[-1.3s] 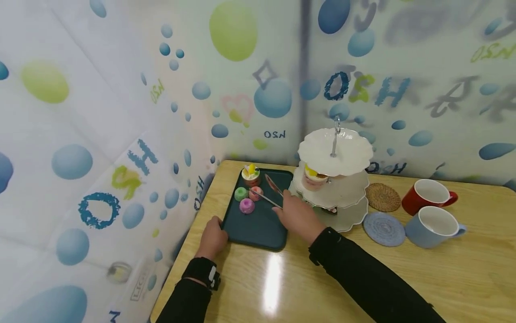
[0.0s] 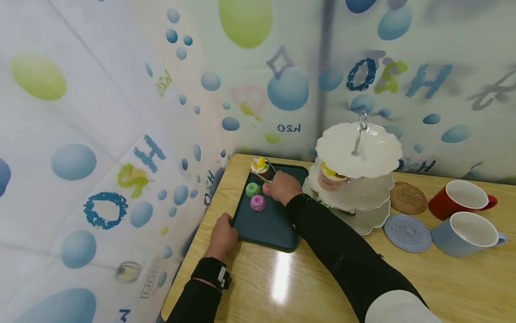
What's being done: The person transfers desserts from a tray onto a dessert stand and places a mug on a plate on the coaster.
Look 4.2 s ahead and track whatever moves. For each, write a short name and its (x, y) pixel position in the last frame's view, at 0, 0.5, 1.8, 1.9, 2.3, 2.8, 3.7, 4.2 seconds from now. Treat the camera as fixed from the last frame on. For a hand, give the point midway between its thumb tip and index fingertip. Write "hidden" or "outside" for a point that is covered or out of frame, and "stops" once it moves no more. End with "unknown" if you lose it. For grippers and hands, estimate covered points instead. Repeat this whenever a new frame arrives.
metal tongs: (268, 175) (267, 175) (325, 221) (341, 223) (377, 209) (376, 206) (337, 235) (291, 227)
cupcake with cream and yellow fruit topping: (260, 167) (259, 166) (310, 203) (327, 203) (365, 190) (364, 190) (360, 193) (360, 193)
right hand: (279, 182) (278, 186) (342, 239) (359, 244) (393, 230) (394, 226) (357, 257) (310, 239)

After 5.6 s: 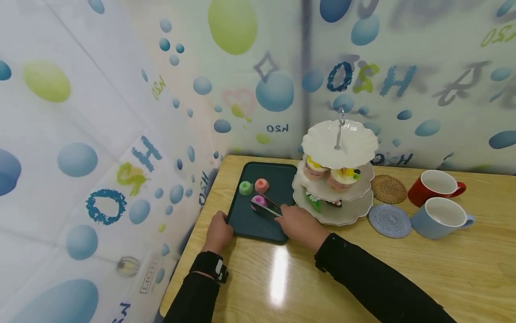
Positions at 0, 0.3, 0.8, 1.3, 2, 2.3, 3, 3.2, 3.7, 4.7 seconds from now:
metal tongs: (268, 207) (284, 200) (314, 150) (330, 143) (301, 155) (286, 184) (276, 196) (272, 191) (266, 187) (270, 193)
purple mini donut: (259, 202) (271, 194) (297, 139) (320, 133) (318, 138) stops
right hand: (287, 219) (305, 215) (336, 172) (352, 161) (323, 178) (307, 201) (293, 207) (288, 199) (281, 195) (287, 208)

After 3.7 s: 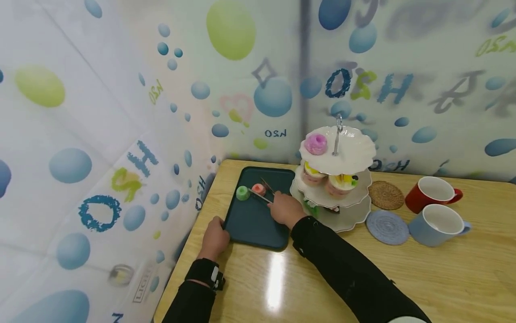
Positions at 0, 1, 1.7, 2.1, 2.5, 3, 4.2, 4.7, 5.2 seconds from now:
metal tongs: (264, 192) (268, 198) (339, 201) (378, 164) (370, 144) (361, 143) (318, 190) (271, 198) (257, 200)
coral pink mini donut: (258, 189) (257, 193) (318, 185) (358, 149) (354, 136) (350, 142) stops
right hand: (279, 200) (285, 213) (355, 217) (393, 185) (388, 157) (383, 153) (334, 204) (291, 211) (273, 209)

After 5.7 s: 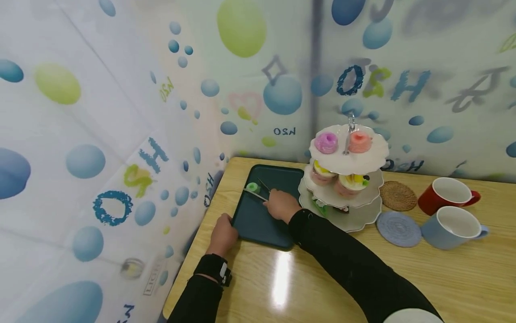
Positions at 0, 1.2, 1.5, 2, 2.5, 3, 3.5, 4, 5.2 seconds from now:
metal tongs: (260, 192) (281, 187) (310, 178) (365, 165) (381, 168) (384, 166) (358, 183) (298, 215) (266, 201)
green mini donut: (252, 188) (264, 183) (286, 168) (338, 157) (347, 160) (342, 161) stops
right hand: (274, 199) (302, 206) (330, 190) (384, 181) (397, 186) (403, 185) (374, 204) (315, 231) (278, 210)

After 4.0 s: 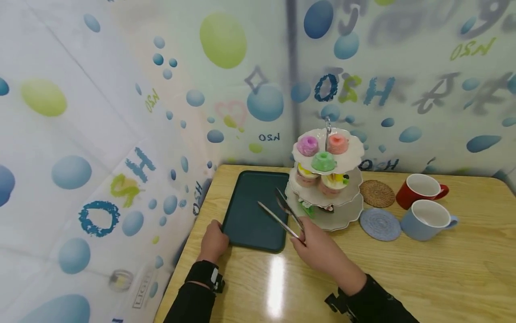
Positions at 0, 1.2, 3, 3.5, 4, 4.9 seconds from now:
metal tongs: (284, 215) (254, 205) (261, 208) stops
round blue woven coaster: (380, 223) (380, 223) (380, 223) (377, 229) (382, 235) (335, 270)
left hand: (229, 232) (228, 229) (273, 269) (269, 267) (285, 266) (309, 252)
right hand: (301, 230) (267, 213) (399, 238) (396, 243) (401, 246) (349, 256)

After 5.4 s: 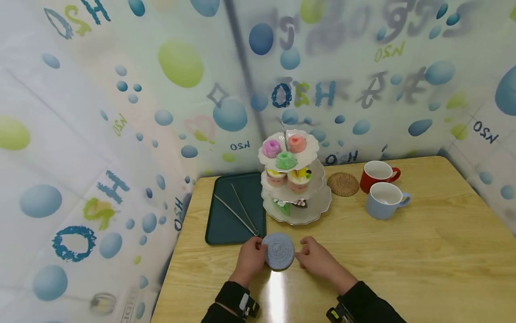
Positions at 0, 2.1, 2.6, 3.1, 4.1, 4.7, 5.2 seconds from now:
light blue mug: (385, 201) (383, 200) (370, 210) (355, 220) (279, 242) (275, 239) (275, 237)
right hand: (305, 248) (402, 191) unknown

